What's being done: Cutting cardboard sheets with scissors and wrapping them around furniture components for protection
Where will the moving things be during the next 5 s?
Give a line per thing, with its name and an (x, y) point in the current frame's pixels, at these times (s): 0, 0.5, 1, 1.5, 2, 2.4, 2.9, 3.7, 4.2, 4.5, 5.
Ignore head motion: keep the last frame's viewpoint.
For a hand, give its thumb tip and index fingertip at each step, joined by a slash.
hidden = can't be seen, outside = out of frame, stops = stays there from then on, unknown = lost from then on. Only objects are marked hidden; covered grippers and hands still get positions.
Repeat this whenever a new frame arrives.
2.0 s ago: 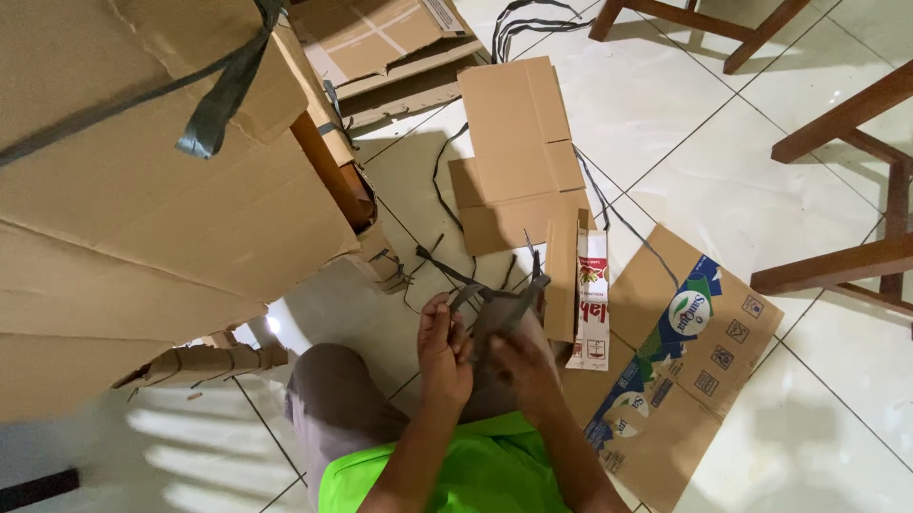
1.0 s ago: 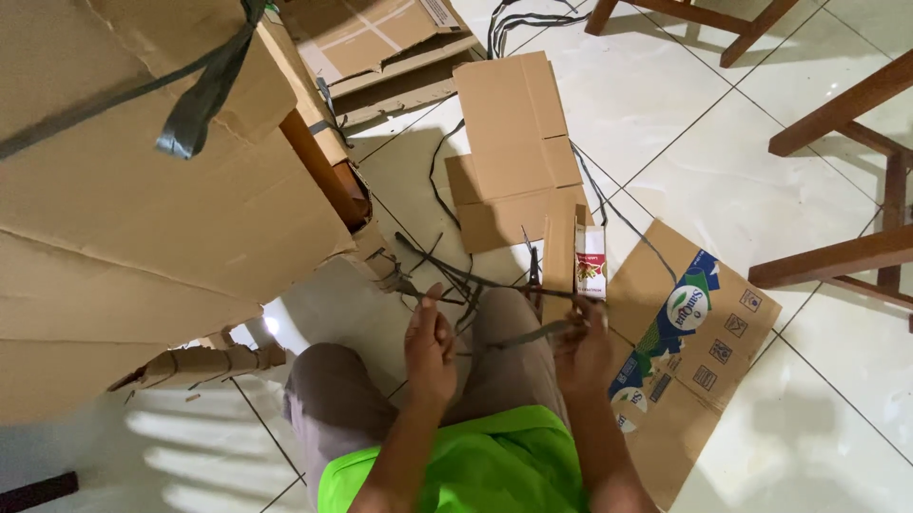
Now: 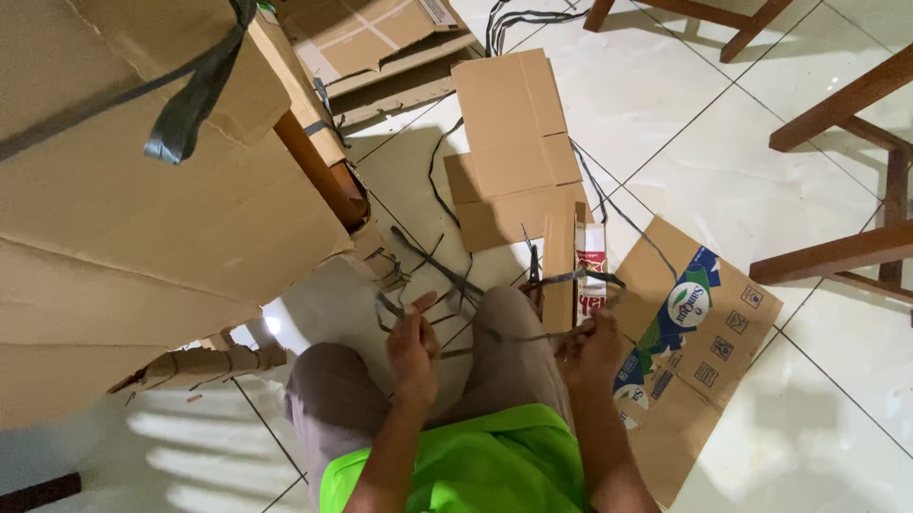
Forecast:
dark plastic tying strap: (528, 338) (548, 330) (581, 291) (557, 292) (543, 292) (497, 307) (539, 312) (492, 273) (486, 272) (467, 295) (451, 291)
left hand: (413, 307)/(438, 300) (413, 323)/(421, 326) (398, 348)/(391, 350) (500, 346)/(473, 321) (495, 333)/(487, 336) (500, 369)/(494, 372) (393, 342)/(395, 353) (470, 343)/(473, 344) (466, 340)/(462, 345) (458, 303)/(473, 315) (435, 272)/(450, 287)
right hand: (594, 310)/(591, 326) (691, 310)/(680, 308) (720, 302)/(708, 302) (644, 295)/(633, 288) (638, 286)/(622, 275) (491, 334)/(491, 349) (582, 337)/(579, 329) (536, 313)/(534, 292) (530, 309)/(537, 314) (501, 333)/(504, 322) (564, 342)/(554, 351)

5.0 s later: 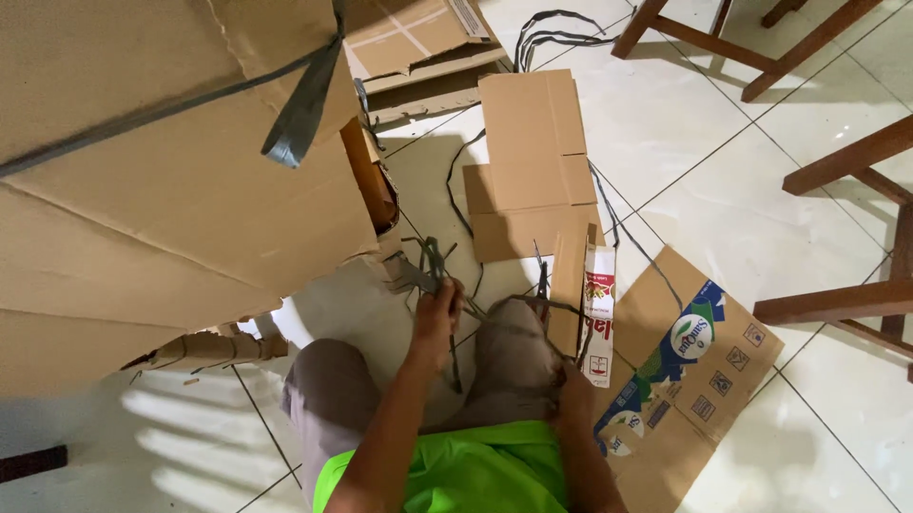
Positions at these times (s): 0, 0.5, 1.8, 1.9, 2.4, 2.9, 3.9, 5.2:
dark plastic tying strap: (464, 296) (495, 304) (566, 251) (567, 248) (526, 296) (529, 275) (537, 302) (517, 274)
folded brown cardboard strip with white inside: (569, 282) (569, 282) (569, 282) (569, 282) (569, 282) (572, 273) (595, 264) (446, 300)
left hand: (451, 277)/(464, 293) (510, 336)/(496, 371) (525, 308)/(520, 311) (525, 302)/(521, 294) (479, 271)/(483, 259) (508, 335)/(508, 338) (520, 341)/(521, 323) (426, 304)/(422, 298)
right hand: (569, 358)/(559, 366) (502, 315)/(503, 329) (603, 279)/(643, 266) (598, 297)/(645, 280) (553, 331)/(550, 329) (554, 335)/(576, 344) (617, 324)/(618, 341) (507, 334)/(536, 289)

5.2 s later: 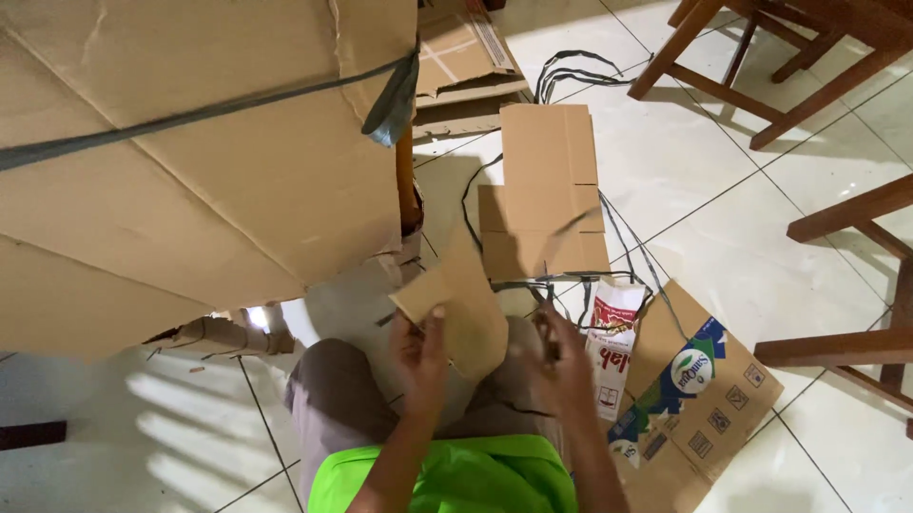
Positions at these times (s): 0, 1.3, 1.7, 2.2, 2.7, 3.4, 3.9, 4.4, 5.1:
dark plastic tying strap: (528, 288) (439, 267) (482, 320) (447, 293) (443, 292) (440, 297) (451, 264) (440, 210) (386, 178)
folded brown cardboard strip with white inside: (459, 306) (550, 107) (661, 147) (484, 72) (401, 108) (396, 94) (391, 95) (375, 88) (401, 118)
cardboard-wrapped wooden chair: (214, 164) (214, 164) (214, 164) (214, 164) (214, 164) (214, 164) (214, 164) (214, 164) (195, 173)
left hand: (439, 309)/(436, 303) (437, 282)/(424, 253) (454, 354)/(451, 339) (412, 282)/(408, 261) (402, 250)/(389, 226) (428, 215)/(451, 187) (416, 202)/(439, 181) (447, 231)/(442, 194) (320, 216)/(329, 219)
right hand: (513, 347)/(543, 307) (488, 183)/(502, 148) (690, 161)/(665, 111) (418, 202)/(429, 156) (388, 211)/(395, 176) (403, 208)/(398, 176) (488, 175)/(469, 143) (446, 170)/(443, 120) (439, 144)/(438, 111)

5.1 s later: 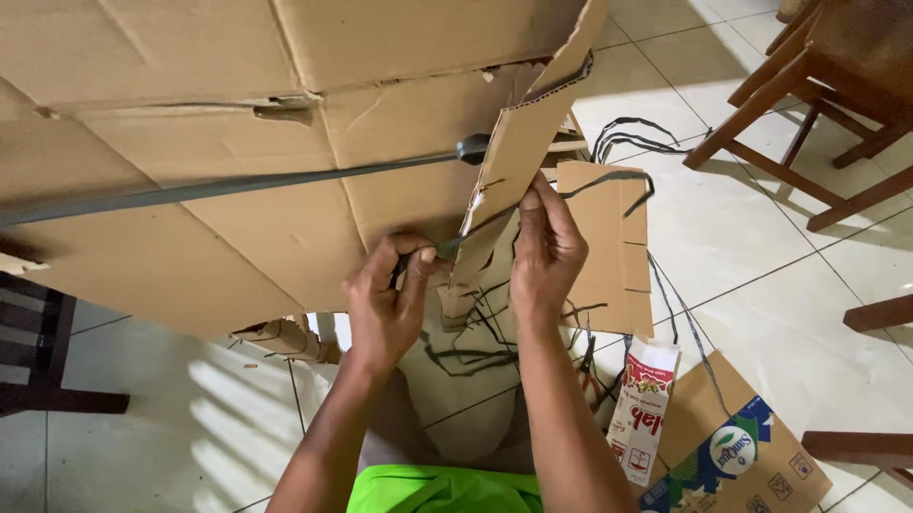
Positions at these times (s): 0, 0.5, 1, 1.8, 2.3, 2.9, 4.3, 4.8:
dark plastic tying strap: (485, 224) (410, 237) (288, 257) (279, 256) (387, 260) (426, 255) (371, 329) (399, 343)
folded brown cardboard strip with white inside: (511, 178) (516, 172) (527, 176) (541, 176) (588, 167) (602, 158) hidden hidden
cardboard-wrapped wooden chair: (292, 192) (301, 191) (295, 196) (313, 199) (389, 202) (416, 201) (448, 208) (467, 196)
left hand: (428, 248)/(435, 252) (313, 251)/(308, 253) (55, 279)/(61, 299) (44, 301)/(56, 304) (215, 333)/(221, 330) (277, 336)/(282, 329) (340, 307)/(351, 311) (425, 156)/(447, 159)
right hand: (532, 201)/(535, 173) (538, 173)/(555, 161) (532, 178)/(525, 182) (565, 162)/(551, 135) (636, 127)/(614, 99) (653, 99)/(625, 80) (685, 76)/(647, 69) (685, 52)/(649, 50)

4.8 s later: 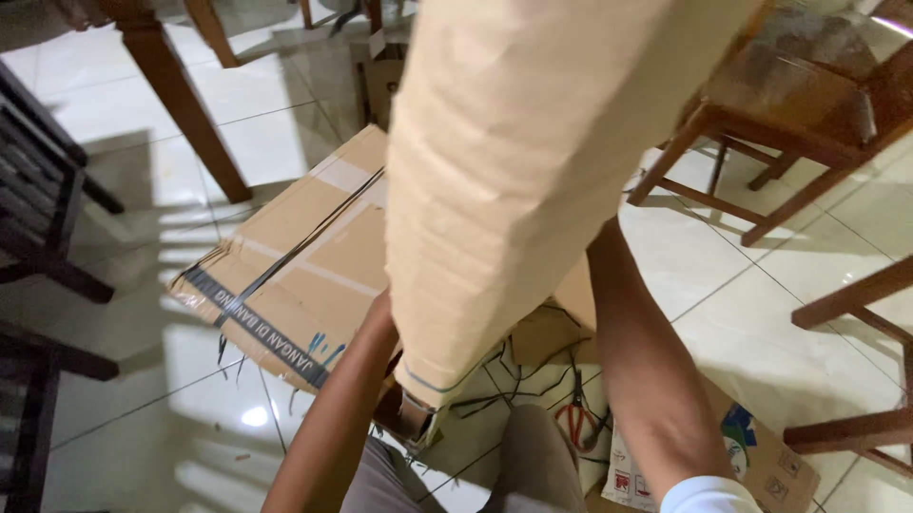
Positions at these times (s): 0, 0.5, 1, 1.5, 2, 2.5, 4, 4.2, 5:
dark plastic tying strap: (414, 399) (527, 277) (508, 318) (495, 327) (484, 333) (485, 334) (543, 365) (566, 397) (542, 342)
folded brown cardboard strip with white inside: hidden (581, 200) (578, 209) (592, 199) (578, 243) (582, 230) hidden hidden hidden
white cardboard strip with red lettering: (625, 470) (625, 470) (625, 470) (625, 470) (625, 470) (625, 470) (625, 470) (632, 432) (639, 427)
cardboard-wrapped wooden chair: (456, 256) (454, 234) (437, 273) (420, 272) (423, 272) (417, 270) (457, 298) (485, 318) (500, 319)
left hand: (418, 227)/(436, 227) (463, 224)/(462, 224) (403, 321)/(392, 323) (379, 413)/(380, 407) (375, 417)/(381, 443) (367, 430)/(382, 452) (483, 449)/(486, 455) (518, 438)/(517, 439) (489, 444)/(482, 450)
right hand: (614, 128)/(586, 126) (620, 138)/(595, 138) (588, 238)/(583, 213) (466, 441)/(467, 389) (459, 457)/(471, 407) (456, 439)/(481, 383) (621, 480)/(619, 483) (607, 495)/(615, 488) (650, 512)/(645, 491)

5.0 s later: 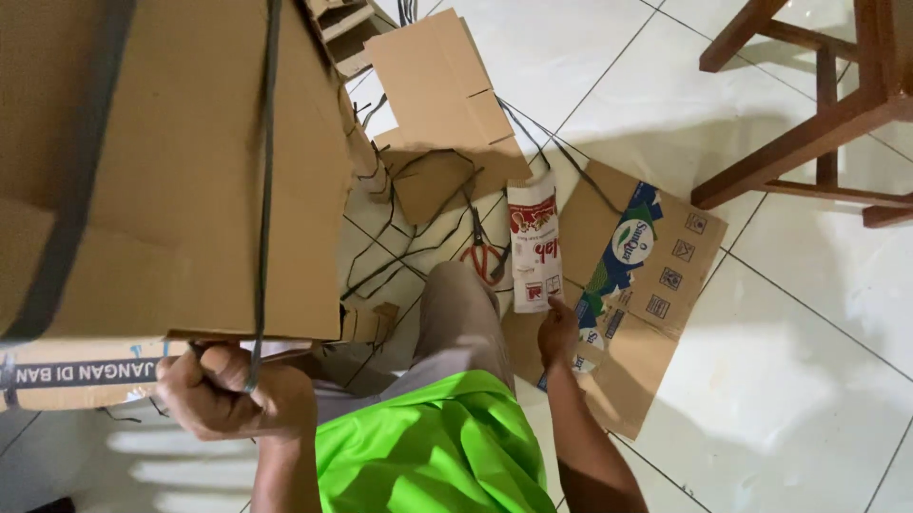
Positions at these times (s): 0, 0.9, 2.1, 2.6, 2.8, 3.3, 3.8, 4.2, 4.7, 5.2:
dark plastic tying strap: (265, 214) (204, 369) (186, 362) (168, 369) (175, 366) (142, 356) (189, 352) (180, 377) (125, 340) (193, 360)
white cardboard strip with red lettering: (535, 245) hidden hidden hidden hidden outside outside outside outside outside
cardboard-wrapped wooden chair: (185, 207) (131, 261) (145, 252) (132, 247) stops
left hand: (202, 362)/(217, 366) (209, 409)/(230, 418) (183, 400)/(225, 396) (174, 398)/(204, 395) (181, 394)/(197, 389) (154, 394)/(167, 380) (208, 377)/(215, 372) (200, 390)/(210, 390) (161, 372)/(117, 301) (208, 394)/(197, 320)
right hand: (555, 318)/(550, 301) outside unknown

